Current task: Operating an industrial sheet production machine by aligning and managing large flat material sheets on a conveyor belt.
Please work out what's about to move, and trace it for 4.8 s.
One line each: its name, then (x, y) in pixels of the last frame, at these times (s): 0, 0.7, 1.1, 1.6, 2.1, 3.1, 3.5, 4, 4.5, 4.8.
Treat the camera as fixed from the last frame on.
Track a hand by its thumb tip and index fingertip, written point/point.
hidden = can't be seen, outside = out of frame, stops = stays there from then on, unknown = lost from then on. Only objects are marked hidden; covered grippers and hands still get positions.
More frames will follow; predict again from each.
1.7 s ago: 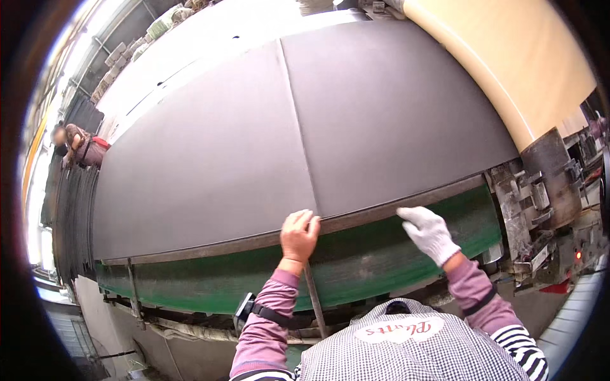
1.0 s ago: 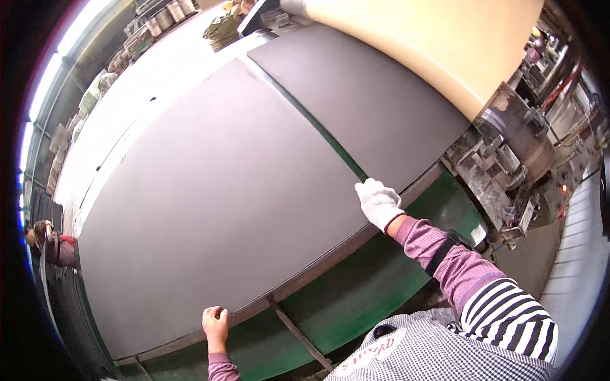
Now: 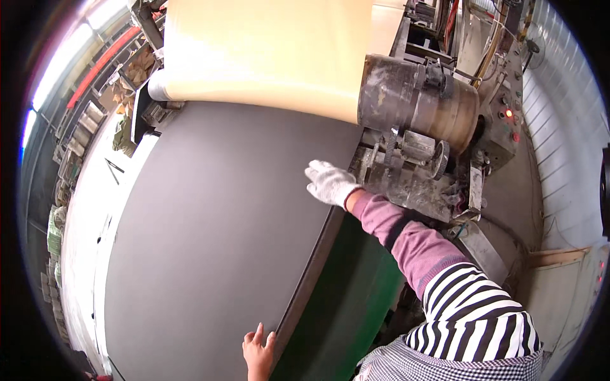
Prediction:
large dark grey sheet: (219, 238) (209, 245) (209, 245) (209, 245) (209, 245) (209, 245) (209, 245) (209, 245) hidden hidden
large dark grey sheet: hidden hidden hidden hidden hidden (162, 346) (193, 282) (224, 230) (209, 264) (209, 264)
left hand: (270, 338)/(260, 328) (258, 353)/(253, 341) (236, 380)/(226, 371) (261, 357)/(254, 351) (236, 374)/(225, 373) outside outside/(241, 379) (273, 333)/(263, 327) (244, 361)/(235, 356) (246, 352)/(247, 352)
right hand: (311, 186)/(313, 178) (372, 339)/(363, 332) (394, 335)/(387, 327) (404, 334)/(399, 324) (357, 332)/(349, 328) (288, 251)/(289, 249) (309, 199)/(311, 198) (326, 184)/(325, 183) (368, 302)/(359, 298) (397, 326)/(377, 319)

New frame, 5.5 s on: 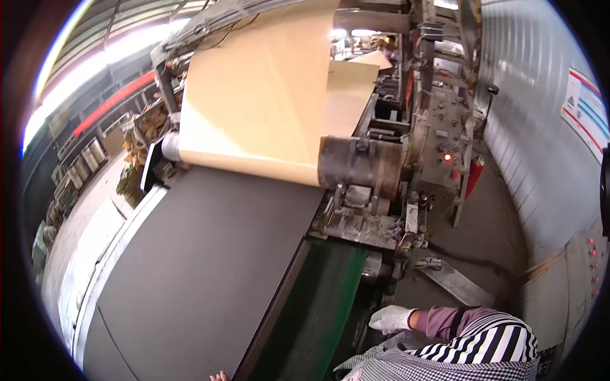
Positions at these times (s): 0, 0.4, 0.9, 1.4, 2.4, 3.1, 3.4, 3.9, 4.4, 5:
large dark grey sheet: (103, 354) (103, 354) (132, 374) (150, 339) (217, 256) stops
large dark grey sheet: hidden hidden hidden hidden hidden hidden hidden (102, 334) (102, 334) outside
left hand: (221, 377)/(218, 373) outside outside outside (245, 358)/(241, 355) outside (237, 358)/(236, 350) outside outside (248, 358)/(241, 359)
right hand: (373, 325)/(374, 329) (377, 323)/(379, 321) (248, 346)/(239, 342) (249, 311)/(251, 310) (295, 226)/(300, 223) (363, 329)/(361, 328) (398, 334)/(400, 331) (436, 336)/(436, 334) (393, 321)/(399, 321) (262, 328)/(254, 325)

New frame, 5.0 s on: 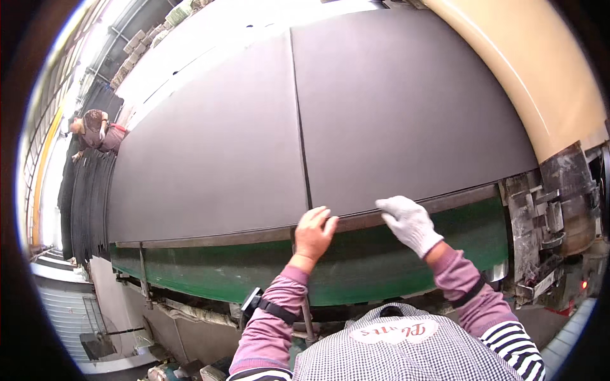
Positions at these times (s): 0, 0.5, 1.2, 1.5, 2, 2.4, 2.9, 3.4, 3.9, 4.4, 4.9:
large dark grey sheet: (205, 152) (264, 135) (345, 111) (358, 107) (390, 78) stops
large dark grey sheet: hidden hidden hidden hidden hidden hidden hidden (210, 77) (210, 77) (247, 134) (343, 108)
left hand: (335, 219)/(327, 212) (232, 229)/(227, 228) (287, 224)/(288, 217) (324, 215)/(322, 211) (395, 184)/(379, 181) (359, 185)/(343, 188) (311, 193)/(298, 196) (281, 203)/(275, 198) (345, 216)/(338, 204) (214, 222)/(209, 225) (247, 228)/(245, 226)
right hand: (386, 214)/(382, 203) (397, 184)/(397, 182) (490, 164)/(490, 163) (494, 164)/(496, 162) (470, 282)/(472, 273) (471, 308)/(468, 302) (460, 319)/(455, 314) (441, 331)/(439, 321) (459, 280)/(457, 274) (368, 198)/(369, 191) (449, 178)/(448, 176)

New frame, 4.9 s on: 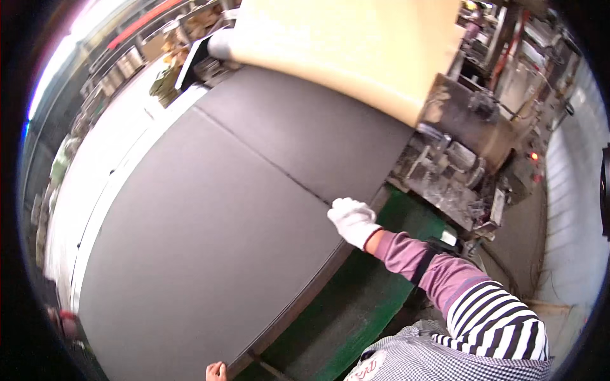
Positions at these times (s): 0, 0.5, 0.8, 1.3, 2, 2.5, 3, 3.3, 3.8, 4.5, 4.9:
large dark grey sheet: (205, 243) (273, 188) (319, 148) (319, 148) (319, 148) (319, 148) (319, 148) (319, 148) (319, 148) (319, 148) hidden
large dark grey sheet: hidden hidden hidden hidden hidden (128, 360) (128, 360) (141, 330) (160, 297) (261, 187) (215, 211)
left hand: (222, 365)/(220, 364) (248, 338)/(246, 331) (270, 300)/(265, 298) (259, 290)/(253, 293) (238, 328)/(234, 338) (235, 340)/(221, 336) (278, 309)/(265, 309) (215, 359)/(217, 360) (210, 370)/(205, 373) (243, 346)/(240, 338) (302, 296)/(290, 288)
right hand: (341, 217)/(339, 214) (379, 184)/(374, 181) (410, 279)/(405, 267) (422, 293)/(413, 289) (431, 295)/(424, 292) (409, 317)/(404, 308) (376, 301)/(369, 298) (267, 304)/(258, 295) (311, 250)/(309, 244) (373, 166)/(373, 162) (327, 187)/(314, 178)

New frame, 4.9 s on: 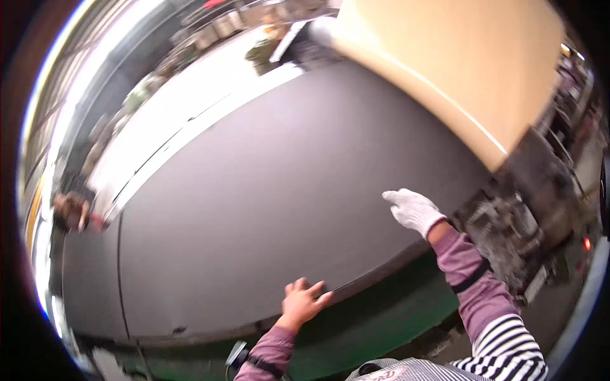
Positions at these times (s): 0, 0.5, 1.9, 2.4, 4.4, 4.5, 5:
large dark grey sheet: (281, 195) (197, 258) (197, 258) (197, 258) hidden hidden hidden
large dark grey sheet: (92, 281) (92, 281) (92, 281) (182, 250) (326, 168) stops
left hand: (329, 295)/(321, 283) (250, 305)/(243, 311) (244, 302)/(236, 296) (219, 313)/(203, 305) (287, 269)/(281, 264) (279, 274)/(272, 271) (288, 283)/(285, 288)
right hand: (392, 205)/(384, 192) (242, 272)/(241, 262) (370, 298)/(362, 288) (269, 293)/(265, 275) (407, 316)/(397, 303) (411, 316)/(401, 304) (566, 163)/(563, 156)

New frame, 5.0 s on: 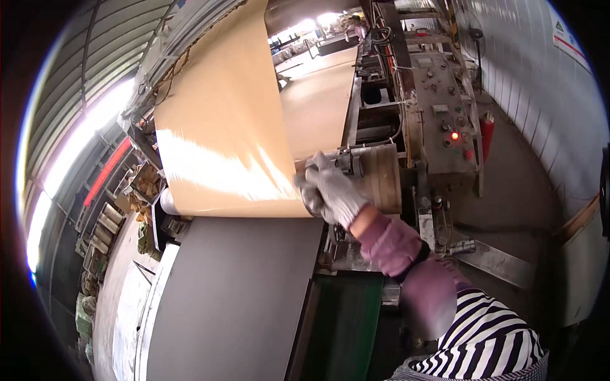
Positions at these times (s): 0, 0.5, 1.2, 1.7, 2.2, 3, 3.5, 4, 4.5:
large dark grey sheet: hidden outside outside outside (207, 373) (241, 311) stops
right hand: (309, 177)/(307, 174) (292, 181)/(291, 182) outside (272, 380)/(268, 377) (285, 337)/(279, 330) (304, 260)/(303, 254) (323, 347)/(316, 347) outside (386, 379)/(383, 372)

